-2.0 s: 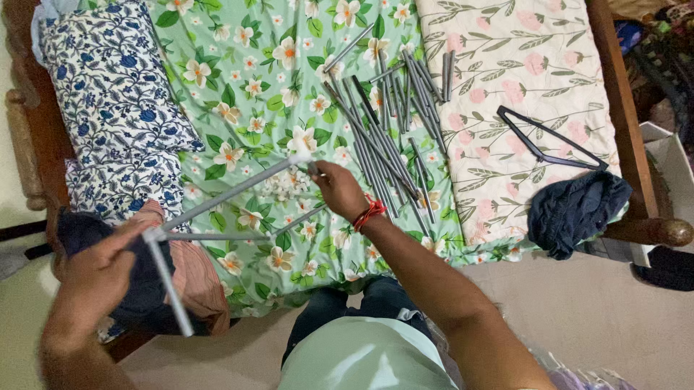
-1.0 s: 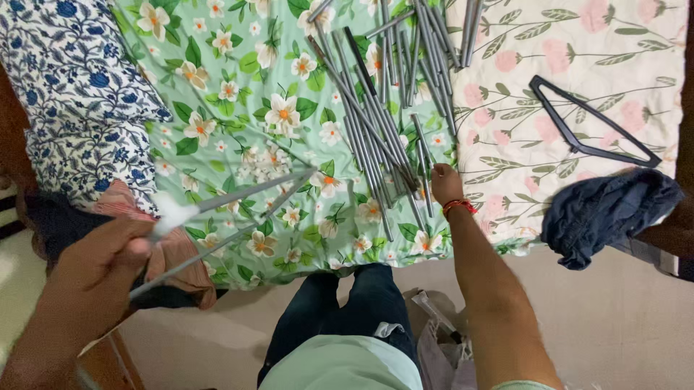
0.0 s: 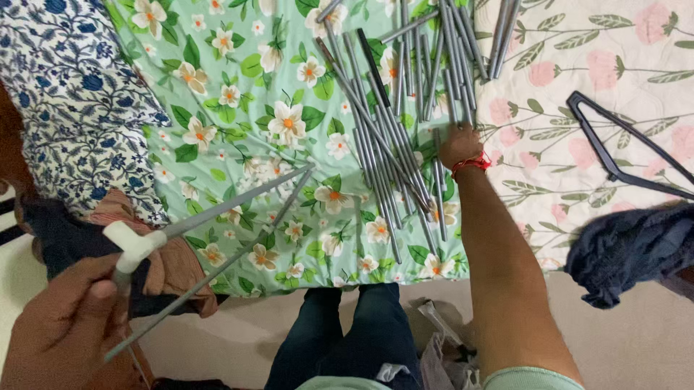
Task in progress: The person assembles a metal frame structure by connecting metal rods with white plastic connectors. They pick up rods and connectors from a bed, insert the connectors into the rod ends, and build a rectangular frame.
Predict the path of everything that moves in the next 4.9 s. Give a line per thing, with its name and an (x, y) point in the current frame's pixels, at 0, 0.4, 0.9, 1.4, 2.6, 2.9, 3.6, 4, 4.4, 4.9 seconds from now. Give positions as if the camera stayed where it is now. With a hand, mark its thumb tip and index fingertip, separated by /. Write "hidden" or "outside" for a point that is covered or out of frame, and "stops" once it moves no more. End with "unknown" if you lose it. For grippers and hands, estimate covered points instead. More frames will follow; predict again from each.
metal rod frame with white connectors: (211, 238) (184, 269) outside outside outside outside outside (200, 304) (228, 273) (259, 244)
short grey metal rod: (452, 97) (449, 182) outside outside outside outside outside outside outside hidden
left hand: (113, 284)/(121, 268) (139, 282)/(117, 211) (164, 367)/(149, 306) (168, 378)/(179, 324) (127, 369)/(133, 324) (62, 380)/(52, 339) outside outside (221, 285)/(222, 253) (271, 245)/(272, 235)
right hand: (444, 142)/(451, 129) (452, 180)/(460, 171) (312, 386)/(312, 349) outside (297, 383)/(278, 348) (337, 335)/(317, 306) (300, 234)/(273, 220) (247, 249)/(242, 246) (265, 243)/(260, 242) (298, 248)/(286, 239)

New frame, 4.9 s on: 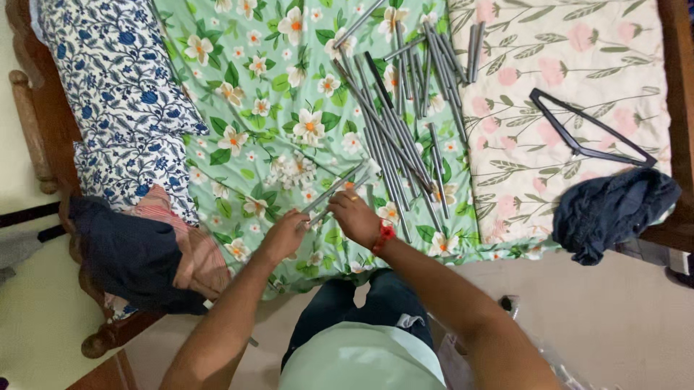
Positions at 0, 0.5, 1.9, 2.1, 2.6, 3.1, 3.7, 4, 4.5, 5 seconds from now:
metal rod frame with white connectors: (304, 219) (291, 223) (327, 218) (320, 222) (316, 225) (322, 223) (324, 234) (330, 241) (332, 248) (320, 241)
short grey metal rod: hidden (376, 168) (381, 195) (376, 201) (373, 196) (374, 205) (372, 204) (369, 200) (366, 195) (369, 208)
left hand: (309, 224)/(310, 217) (314, 210)/(312, 197) (345, 176)/(340, 164) (343, 176)/(337, 169) (341, 179)/(332, 169) (341, 178)/(332, 163) (336, 184)/(343, 163) (334, 185)/(343, 162) (330, 186)/(341, 162) (325, 168)/(332, 142)
right hand: (337, 217)/(329, 209) (379, 195)/(379, 187) (408, 223)/(404, 209) (401, 230)/(398, 217) (404, 224)/(400, 212) (397, 235)/(403, 222) (398, 230)/(399, 229) (397, 221)/(389, 227) (393, 218)/(387, 223) (391, 232)/(394, 217)

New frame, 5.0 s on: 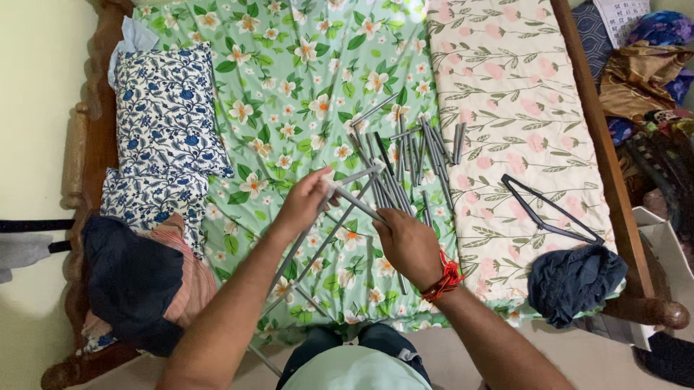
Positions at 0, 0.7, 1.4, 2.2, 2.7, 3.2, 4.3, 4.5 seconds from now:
metal rod frame with white connectors: (314, 244) (313, 233) (324, 232) (308, 191) (271, 205) (260, 222) (292, 192) (303, 184)
short grey metal rod: (264, 360) (275, 340) (290, 327) (291, 280) (292, 255) (285, 242) (326, 205) (333, 196)
short grey metal rod: (360, 205) (355, 208) (351, 210) (281, 243) (221, 274) (201, 301) hidden hidden
short grey metal rod: (447, 191) (447, 191) (447, 191) (447, 191) (447, 191) (447, 191) (426, 178) (424, 179)
left hand: (327, 182)/(333, 166) (328, 177)/(338, 180) (328, 175)/(335, 179) (235, 179)/(247, 180) (185, 205)/(199, 209) (220, 212)/(220, 195) (263, 185)/(256, 186) (274, 175)/(265, 156)
right hand: (376, 223)/(378, 213) (373, 225)/(368, 230) (367, 226)/(373, 235) (403, 185)/(398, 179) (344, 167)/(345, 164) (323, 194)/(324, 185) (418, 207)/(425, 199) (417, 215)/(421, 205)

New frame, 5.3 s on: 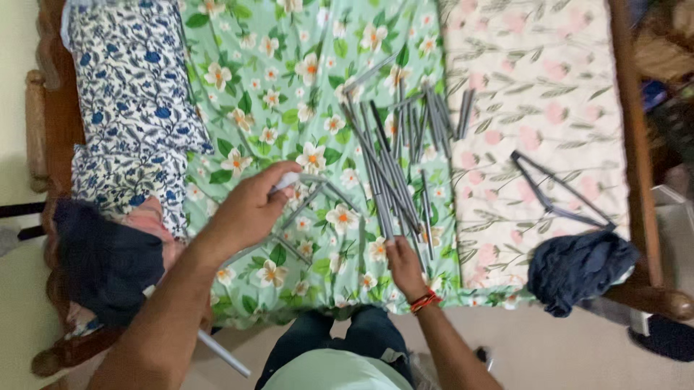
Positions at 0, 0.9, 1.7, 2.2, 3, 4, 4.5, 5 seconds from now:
metal rod frame with white connectors: (276, 227) (256, 278) (272, 275) (273, 275) (272, 266) (236, 274) (230, 283) (235, 262)
short grey metal rod: (292, 250) (270, 306) (278, 302) (280, 302) (279, 293) (360, 310) (389, 314) (378, 284)
short grey metal rod: (223, 353) outside outside outside outside outside outside outside
short grey metal rod: (384, 219) (337, 275) (346, 266) (346, 267) (340, 250) (185, 175) (117, 197) (95, 212)
left hand: (296, 190)/(302, 165) (326, 207)/(322, 171) (327, 203)/(322, 166) (330, 204)/(324, 166) (323, 195)/(318, 156) (117, 191)/(133, 148) (59, 228)/(79, 190) (33, 244)/(64, 209)
right hand: (390, 245)/(386, 247) (377, 262)/(373, 257) (378, 255)/(382, 254) (379, 252)/(388, 249) (375, 227)/(366, 249) (404, 211)/(401, 215) (377, 227)/(380, 214) (359, 226)/(367, 214)

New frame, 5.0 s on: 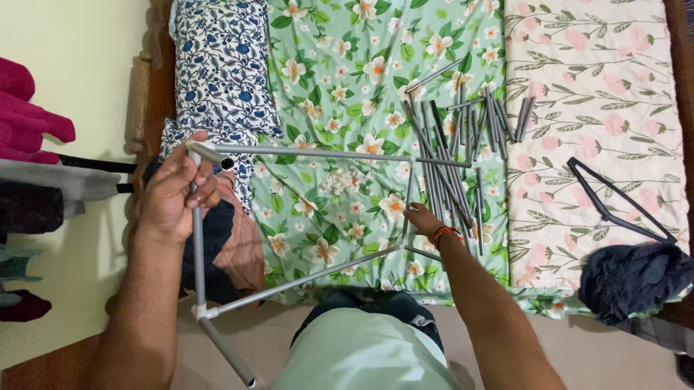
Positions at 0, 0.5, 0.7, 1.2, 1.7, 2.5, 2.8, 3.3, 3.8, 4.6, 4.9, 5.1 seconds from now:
metal rod frame with white connectors: (304, 217) (327, 229) (333, 232) stops
short grey metal rod: (425, 255) (441, 282) (442, 296) (428, 283) hidden hidden hidden hidden hidden hidden hidden hidden
short grey metal rod: (228, 351) (219, 297) (229, 283) (250, 272) (259, 270) stops
short grey metal rod: (210, 154) (221, 178) (227, 193) (243, 201) (259, 197) stops
white plastic connector: hidden hidden hidden hidden hidden (373, 208) (366, 229) (359, 232) (363, 242) (365, 252) (377, 251) (382, 250)
left hand: (186, 158)/(205, 139) (232, 181)/(239, 192) (248, 190)/(253, 197) (269, 208)/(261, 200) (305, 246)/(296, 234) (324, 268)/(322, 262) (344, 247)/(347, 237) (361, 242)/(362, 226) (358, 250)/(367, 231) (366, 251)/(369, 247) (373, 251)/(379, 244) (379, 249)/(384, 242)
right hand: (405, 213)/(412, 204) (426, 231)/(432, 228) (428, 240)/(434, 238) (413, 238)/(419, 238) (380, 237)/(381, 233) (371, 209)/(373, 209) (368, 228)/(364, 231) (367, 235)/(360, 240) (363, 250)/(365, 236) (361, 264)/(367, 242) (372, 261)/(378, 244) (379, 260)/(386, 243)

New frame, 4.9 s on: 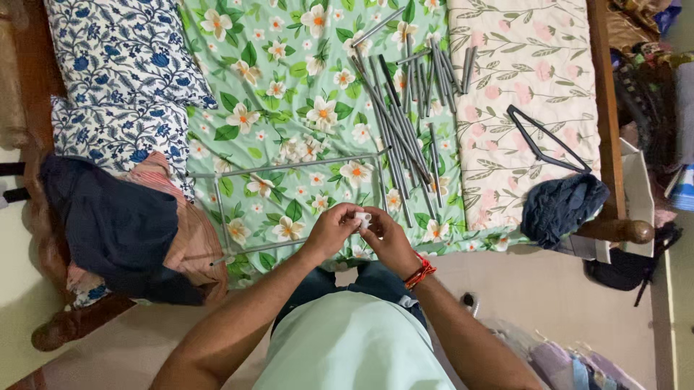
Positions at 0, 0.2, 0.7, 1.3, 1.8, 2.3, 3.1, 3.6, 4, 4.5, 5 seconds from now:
metal rod frame with white connectors: (301, 204) (301, 204) (301, 204) (301, 204) (301, 204) (298, 200) (300, 201) (306, 191) (353, 156) (386, 151) (365, 160)
short grey metal rod: hidden hidden hidden hidden (385, 218) (383, 218) (386, 217) (390, 216) (428, 202) (455, 237) (431, 265)
short grey metal rod: (201, 175) (201, 175) (201, 175) (201, 175) (201, 175) (202, 173) (207, 174) (199, 167) (243, 122) (274, 95) (261, 101)
white plastic connector: (363, 219) (368, 217) (378, 184) (376, 168) (376, 158) (374, 158) (376, 159) (366, 144) (362, 120) (338, 154) (311, 170)
left hand: (358, 219)/(362, 211) (364, 215)/(367, 207) (379, 188)/(376, 180) (372, 174)/(371, 169) (363, 161)/(369, 160) (363, 160)/(373, 163) (371, 155)/(377, 165) (365, 140)/(367, 142) (362, 102)/(375, 106) (340, 120)/(368, 133) (298, 106)/(340, 148)
right hand: (361, 231)/(363, 211) (367, 228)/(372, 208) (377, 195)/(381, 182) (380, 169)/(382, 160) (380, 162)/(380, 154) (377, 162)/(378, 155) (374, 159)/(374, 157) (378, 167)/(377, 163) (407, 133)/(390, 144) (443, 112)/(418, 126) (411, 107)/(407, 139)

